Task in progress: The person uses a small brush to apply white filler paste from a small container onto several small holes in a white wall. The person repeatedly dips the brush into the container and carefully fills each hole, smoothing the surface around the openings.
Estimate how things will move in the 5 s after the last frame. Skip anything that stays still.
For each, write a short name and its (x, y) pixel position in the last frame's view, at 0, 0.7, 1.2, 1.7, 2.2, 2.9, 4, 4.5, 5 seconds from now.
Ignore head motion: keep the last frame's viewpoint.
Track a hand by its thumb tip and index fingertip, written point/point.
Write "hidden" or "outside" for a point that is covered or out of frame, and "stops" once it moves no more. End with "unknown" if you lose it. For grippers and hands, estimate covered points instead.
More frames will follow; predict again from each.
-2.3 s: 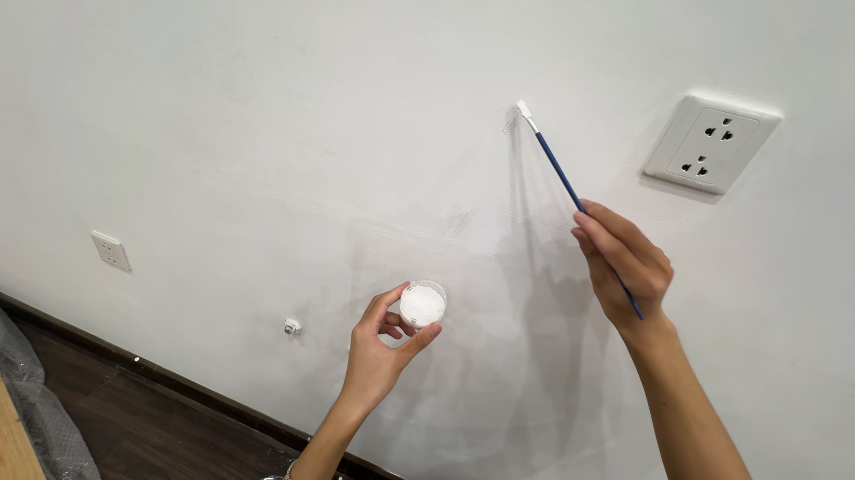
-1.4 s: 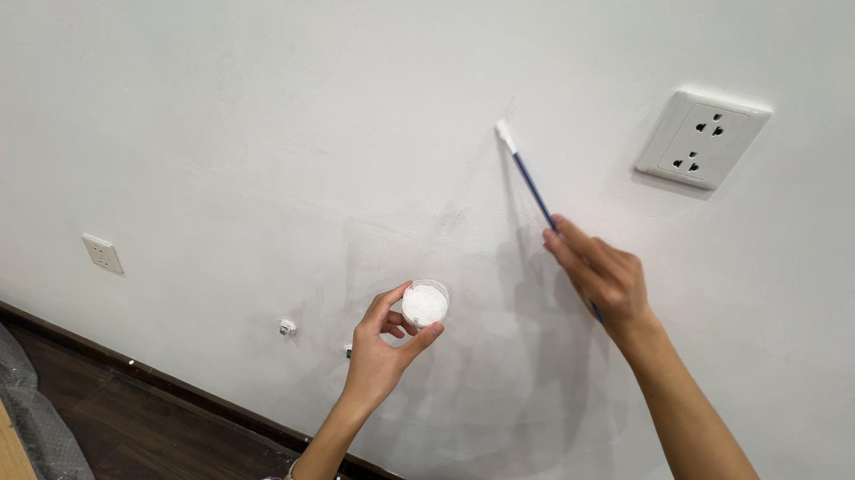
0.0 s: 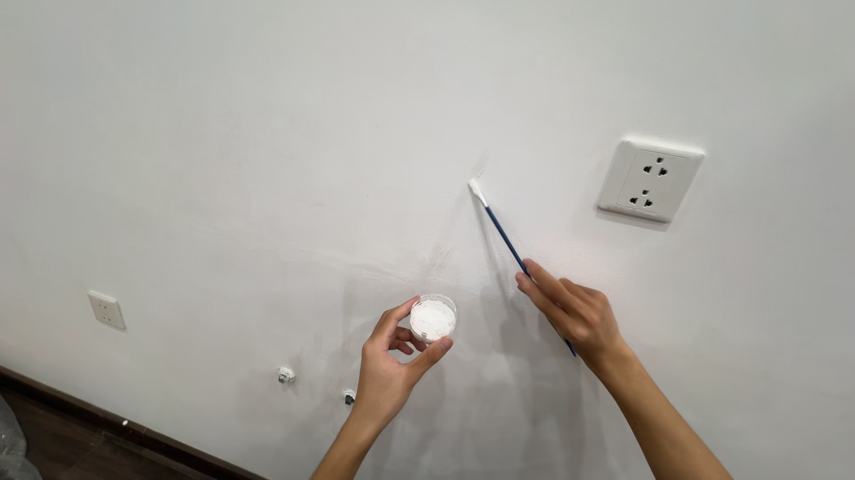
small clear cup of white paste: (433, 319) (433, 319) (433, 316) (428, 317) (434, 318) (429, 314) (406, 423) (416, 460) (435, 476)
thin blue-handled paintbrush: (520, 263) (519, 269) (518, 247) (514, 244) (532, 257) (552, 266) (495, 456) outside outside
left hand: (448, 343)/(423, 303) (450, 344)/(423, 303) (449, 342)/(421, 300) (445, 343)/(418, 301) (451, 343)/(423, 301) (445, 343)/(416, 299) (418, 452)/(395, 399) outside/(408, 436) outside/(427, 450)
right hand: (542, 281)/(523, 271) (539, 289)/(523, 279) (539, 273)/(522, 261) (529, 271)/(515, 258) (543, 288)/(535, 276) (552, 299)/(551, 287) (488, 455)/(483, 454) outside outside

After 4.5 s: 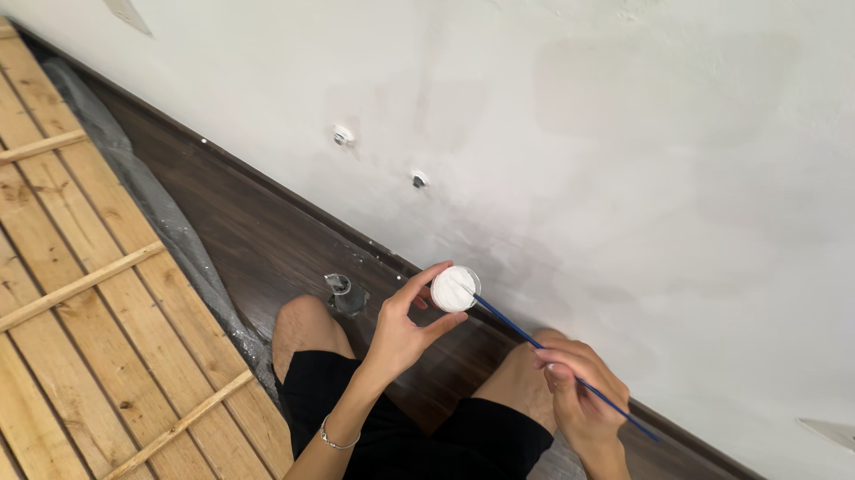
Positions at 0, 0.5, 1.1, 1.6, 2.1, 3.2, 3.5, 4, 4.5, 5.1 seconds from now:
small clear cup of white paste: (456, 288) (473, 303) (463, 280) (451, 278) (449, 280) (443, 280) (438, 279) (420, 277) (423, 278) (429, 280)
thin blue-handled paintbrush: (550, 355) (550, 373) (564, 334) (548, 302) (569, 289) (560, 289) (558, 295) (582, 284) (570, 300) (567, 291)
left hand: (463, 320)/(448, 264) (479, 332)/(468, 278) (472, 305)/(454, 260) (461, 303)/(440, 257) (460, 307)/(438, 259) (455, 305)/(432, 259) (451, 303)/(428, 258) (433, 300)/(407, 257) (435, 302)/(410, 259) (441, 304)/(416, 261)
right hand: (550, 362)/(543, 346) (550, 375)/(541, 366) (562, 352)/(572, 345) (570, 318)/(554, 305) (576, 303)/(574, 296) (586, 309)/(570, 297) (584, 313)/(567, 300) (598, 304)/(590, 300) (585, 321)/(576, 312) (573, 303)/(567, 296)

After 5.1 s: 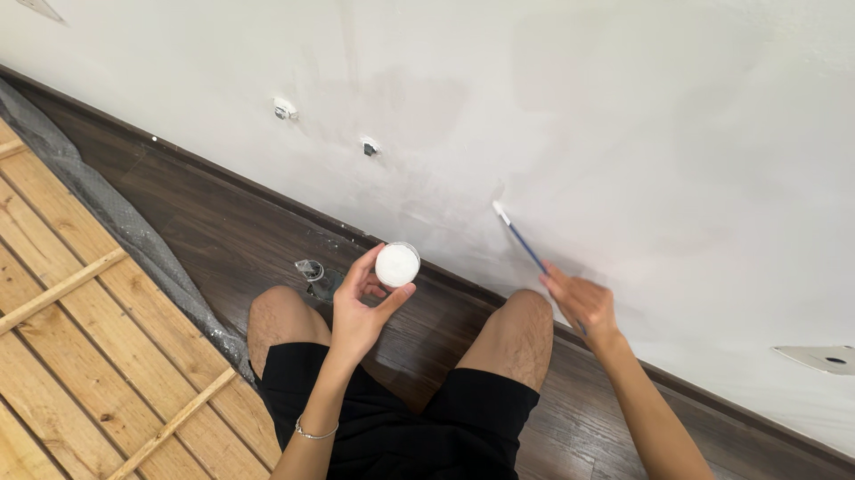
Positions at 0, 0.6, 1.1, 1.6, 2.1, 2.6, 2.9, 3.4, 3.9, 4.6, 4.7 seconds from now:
small clear cup of white paste: (397, 264) (402, 266) (400, 264) (394, 264) (385, 259) (370, 249) (376, 251) (375, 250) (348, 248) (323, 244) (322, 243)
thin blue-handled paintbrush: (541, 267) (542, 261) (505, 298) (476, 296) (468, 284) (475, 268) (494, 269) (486, 259) (434, 250) (394, 220) (397, 205)
left hand: (411, 288)/(383, 246) (414, 292)/(389, 249) (413, 290)/(388, 247) (408, 288)/(380, 244) (399, 285)/(372, 241) (388, 273)/(353, 230) (389, 276)/(361, 234) (388, 273)/(363, 232) (365, 272)/(329, 232) (342, 262)/(302, 229) (342, 262)/(301, 229)
right hand: (548, 279)/(540, 272) (550, 280)/(543, 272) (519, 304)/(508, 294) (475, 296)/(466, 293) (469, 282)/(460, 285) (484, 263)/(468, 266) (515, 269)/(498, 268) (493, 273)/(491, 259) (438, 263)/(435, 255) (400, 234)/(390, 225) (411, 224)/(399, 215)

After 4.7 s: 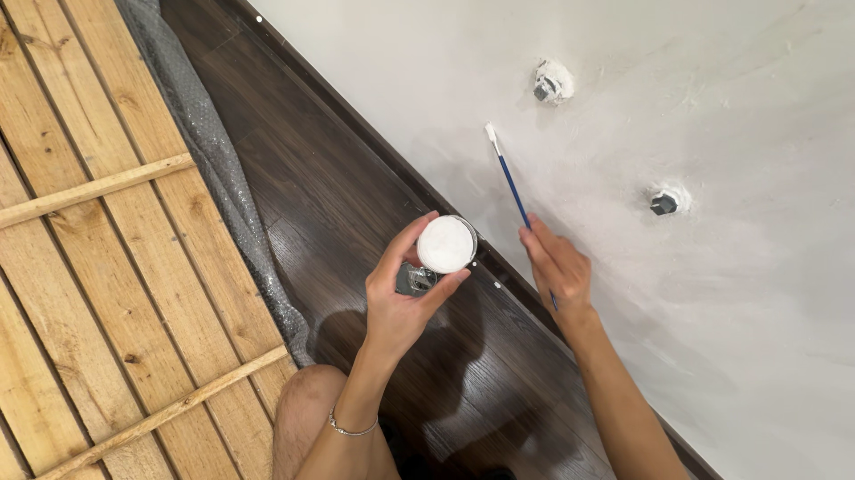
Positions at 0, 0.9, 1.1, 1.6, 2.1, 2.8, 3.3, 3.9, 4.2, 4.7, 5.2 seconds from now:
thin blue-handled paintbrush: (524, 215) (513, 221) (505, 229) (515, 215) (512, 224) (517, 215) (498, 228) (503, 229) (507, 231) (530, 218) (510, 237)
right hand: (529, 240)/(526, 230) (515, 244)/(511, 231) (511, 252)/(504, 237) (518, 243)/(516, 231) (514, 246)/(509, 237) (523, 243)/(517, 231) (504, 251)/(497, 235) (511, 248)/(500, 234) (514, 256)/(506, 237) (534, 244)/(532, 232) (516, 256)/(507, 239)

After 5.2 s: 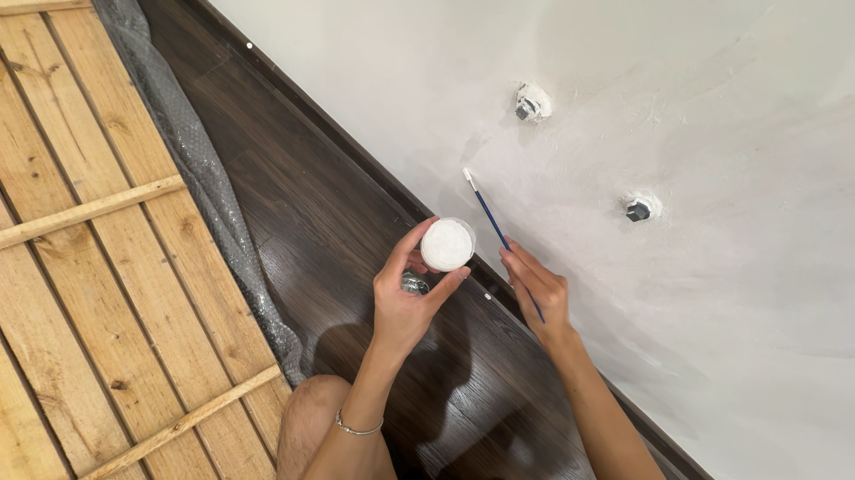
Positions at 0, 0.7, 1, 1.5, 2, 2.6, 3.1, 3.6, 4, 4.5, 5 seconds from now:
small clear cup of white paste: (448, 244) (445, 237) (450, 240) (553, 306) (583, 317) (561, 268) (543, 240) (532, 230) (521, 237) (519, 242) (526, 244)
thin blue-handled paintbrush: (506, 245) (513, 259) (527, 281) (701, 382) (718, 381) (694, 353) (646, 311) (618, 281) (613, 267) (618, 267) (606, 274)
left hand: (465, 272)/(432, 220) (462, 264)/(427, 216) (465, 265)/(433, 216) (568, 343)/(534, 287) (593, 355)/(568, 293) (576, 298)/(546, 251) (559, 267)/(525, 222) (548, 255)/(514, 212) (537, 263)/(504, 220) (535, 267)/(505, 224) (541, 271)/(511, 227)
right hand: (512, 264)/(503, 248) (523, 285)/(514, 268) (533, 308)/(530, 290) (719, 385)/(694, 373) (719, 377)/(695, 370) (693, 353)/(683, 335) (651, 323)/(645, 306) (619, 297)/(618, 285) (619, 289)/(616, 277) (622, 290)/(620, 281) (613, 288)/(611, 278)

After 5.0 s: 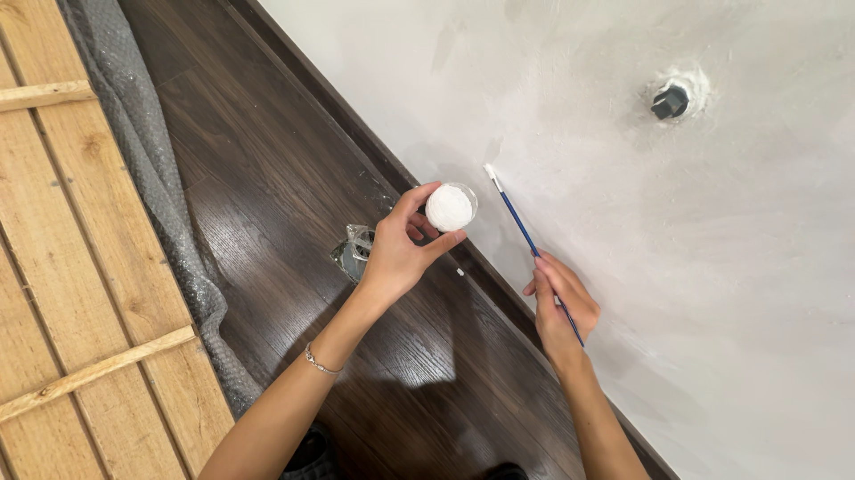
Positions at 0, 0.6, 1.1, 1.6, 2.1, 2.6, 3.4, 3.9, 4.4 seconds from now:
thin blue-handled paintbrush: (534, 251) (551, 242) (536, 240) (545, 243) (533, 247) (542, 228) (521, 237) (517, 229) (525, 225)
right hand: (540, 267)/(538, 255) (552, 266)/(550, 255) (540, 259)/(538, 247) (550, 262)/(548, 250) (535, 261)/(533, 248) (543, 252)/(542, 239) (523, 254)/(520, 242) (521, 246)/(519, 231) (527, 248)/(525, 234)

